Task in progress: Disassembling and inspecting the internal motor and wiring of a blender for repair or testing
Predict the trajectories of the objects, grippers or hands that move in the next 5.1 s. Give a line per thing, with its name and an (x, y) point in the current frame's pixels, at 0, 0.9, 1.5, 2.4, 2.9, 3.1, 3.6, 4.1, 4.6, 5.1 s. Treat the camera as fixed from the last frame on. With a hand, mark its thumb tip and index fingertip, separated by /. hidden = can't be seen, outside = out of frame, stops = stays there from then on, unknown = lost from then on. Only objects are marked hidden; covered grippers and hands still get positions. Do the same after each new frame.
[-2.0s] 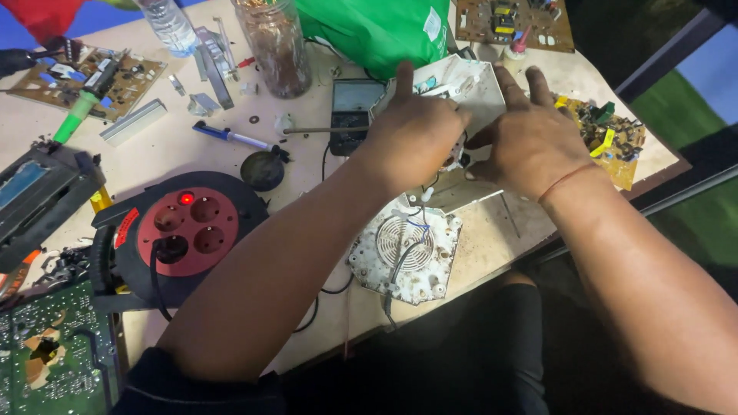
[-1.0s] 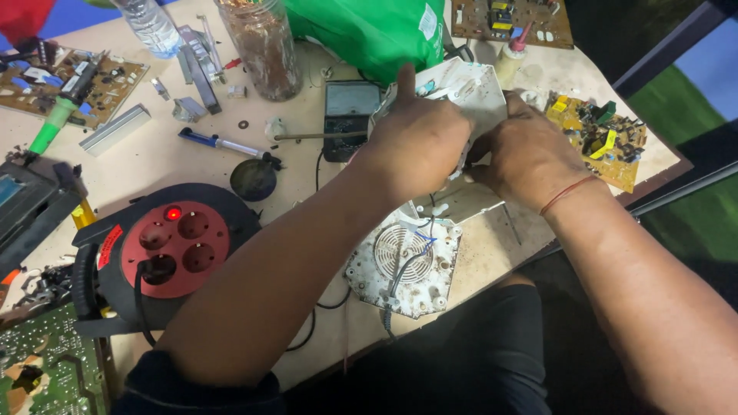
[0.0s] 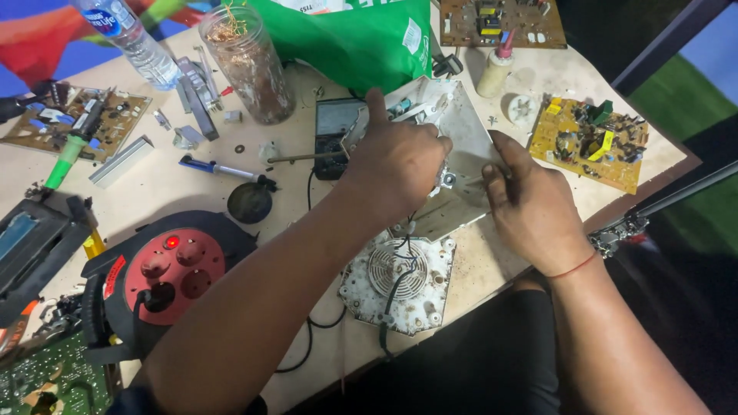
white blender housing with motor: (444, 157) (440, 153) (443, 155) (434, 175) (437, 188) (439, 188) (436, 188) (440, 189) stops
left hand: (424, 171)/(433, 156) (419, 178)/(436, 149) (422, 167)/(431, 155) (366, 154)/(361, 118) (367, 163)/(372, 127) (369, 165)/(373, 127) (366, 173)/(373, 127) (372, 173)/(377, 129) (380, 173)/(385, 130) (380, 170)/(384, 127)
right hand: (495, 174)/(493, 138) (491, 170)/(491, 134) (492, 179)/(491, 137) (488, 192)/(497, 139) (430, 235)/(431, 154) (419, 223)/(433, 146) (425, 220)/(433, 148) stops

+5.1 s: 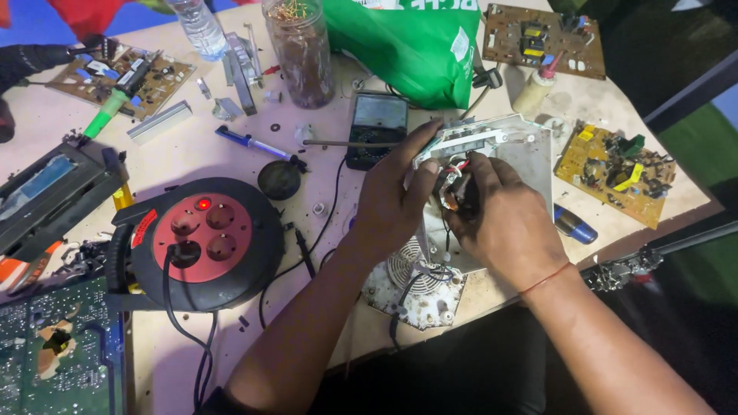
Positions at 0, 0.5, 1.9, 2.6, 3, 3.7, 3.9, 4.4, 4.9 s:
white blender housing with motor: (484, 190) (481, 188) (461, 182) (456, 181) (471, 185) (454, 169) (455, 168) (469, 180) (476, 187)
white vented blender base cover: (414, 274) (414, 274) (414, 274) (414, 274) (414, 274) (414, 274) (416, 270) (411, 277) (402, 287)
small screw with white washer: hidden hidden hidden hidden hidden (542, 147) (543, 146) (554, 165) (557, 186)
left hand: (431, 162)/(438, 122) (420, 157)/(428, 120) (396, 145)/(401, 119) (392, 143)/(391, 115) (401, 146)/(407, 113) (386, 144)/(394, 115) (388, 138)/(396, 112) (408, 124)/(421, 126) (429, 125)/(436, 117)
right hand: (451, 217)/(474, 157) (460, 219)/(479, 158) (593, 206)/(592, 191) (546, 142)/(542, 140) (538, 140)/(542, 143) (547, 158)/(549, 156) (547, 154)/(551, 156) (555, 175)/(559, 172) (563, 197)/(567, 191)

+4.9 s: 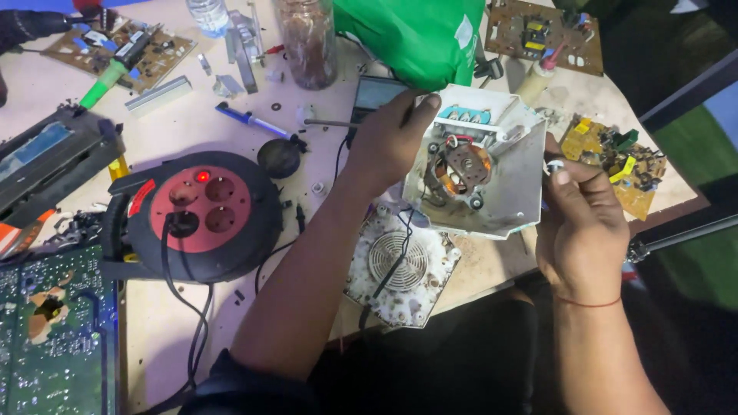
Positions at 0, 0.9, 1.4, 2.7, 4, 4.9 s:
white blender housing with motor: (477, 163) (477, 141) (477, 141) (477, 141) (471, 194) (477, 200)
small screw with white washer: (555, 166) (534, 145) (511, 133) (435, 90) (460, 144) hidden
yellow and black screwdriver: hidden hidden hidden (529, 63) (501, 138) (478, 147)
left hand: (434, 99)/(440, 96) (525, 155)/(527, 135) (510, 142)/(517, 122) (431, 94)/(441, 83) (459, 143)/(472, 70) (452, 125)/(473, 69)
right hand: (561, 177)/(565, 170) (546, 148)/(549, 138) (606, 127)/(622, 112) (509, 88)/(559, 24) (468, 150)/(475, 143) (471, 162)/(473, 155)

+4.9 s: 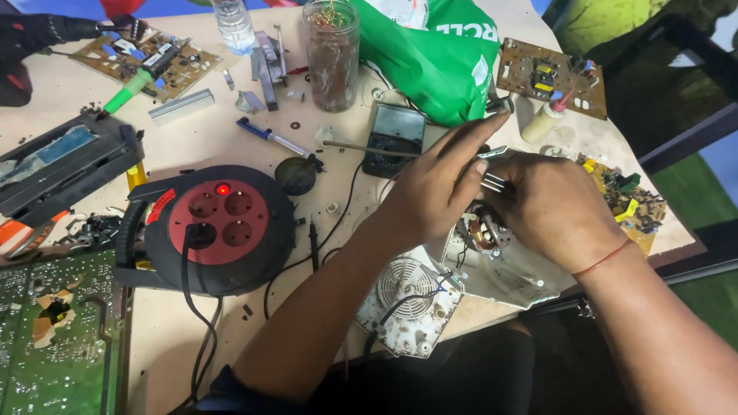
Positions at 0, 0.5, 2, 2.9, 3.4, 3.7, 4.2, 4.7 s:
white blender housing with motor: (502, 236) (503, 238) (505, 244) (505, 239) (505, 237) (496, 223) (476, 195) (475, 193)
left hand: (479, 163)/(503, 114) (487, 168)/(503, 127) (503, 179)/(510, 130) (500, 176)/(503, 128) (496, 174)/(510, 150) (459, 181)/(487, 133) (444, 150)/(465, 128) (454, 124)/(457, 125)
right hand: (489, 196)/(490, 189) (488, 198)/(493, 191) (501, 196)/(520, 204) (503, 190)/(520, 195) (496, 187)/(508, 184) (483, 179)/(486, 178) (463, 156)/(464, 150) (453, 156)/(465, 152)

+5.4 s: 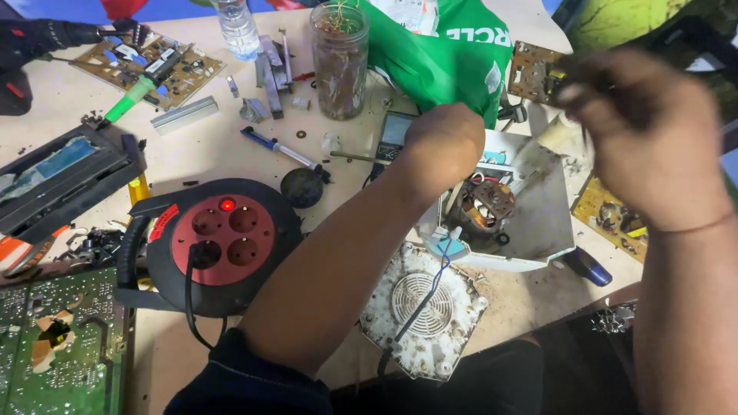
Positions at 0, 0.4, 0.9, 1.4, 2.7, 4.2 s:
white blender housing with motor: (505, 202) (506, 203) (501, 202) (501, 202) (496, 207) (506, 241)
yellow and black screwdriver: (571, 98) (550, 95) (528, 112) (525, 112) (499, 152) (525, 199)
left hand: (450, 149)/(463, 154) (443, 157)/(457, 165) (457, 154)/(465, 156) (464, 146)/(472, 150) (458, 136)/(469, 129) (477, 178)/(475, 199)
right hand: (565, 94)/(564, 71) (546, 97)/(577, 63) (520, 113)/(547, 85) (516, 112)/(542, 85) (520, 134)/(527, 88) (522, 206)/(540, 177)

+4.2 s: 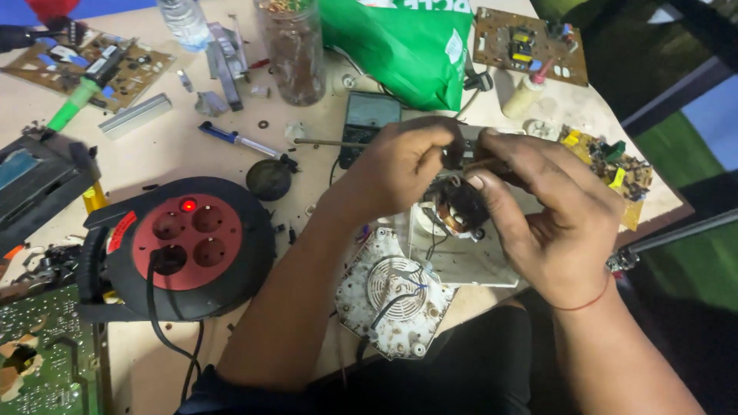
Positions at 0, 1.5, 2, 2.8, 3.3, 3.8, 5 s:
white blender housing with motor: (470, 213) (472, 211) (473, 210) (479, 215) (488, 223) (482, 222) (481, 229)
yellow and black screwdriver: (479, 168) (476, 171) (478, 172) (490, 177) (506, 186) (495, 189) (497, 197)
left hand: (437, 151)/(436, 174) (436, 153)/(431, 168) (442, 154)/(448, 167) (449, 145)/(472, 120) (459, 150)/(485, 133) stops
right hand: (476, 176)/(491, 143) (496, 176)/(512, 140) (492, 181)/(486, 139) (503, 190)/(508, 144) (509, 189)/(514, 160) (497, 199)/(499, 169) (497, 205)/(510, 166)

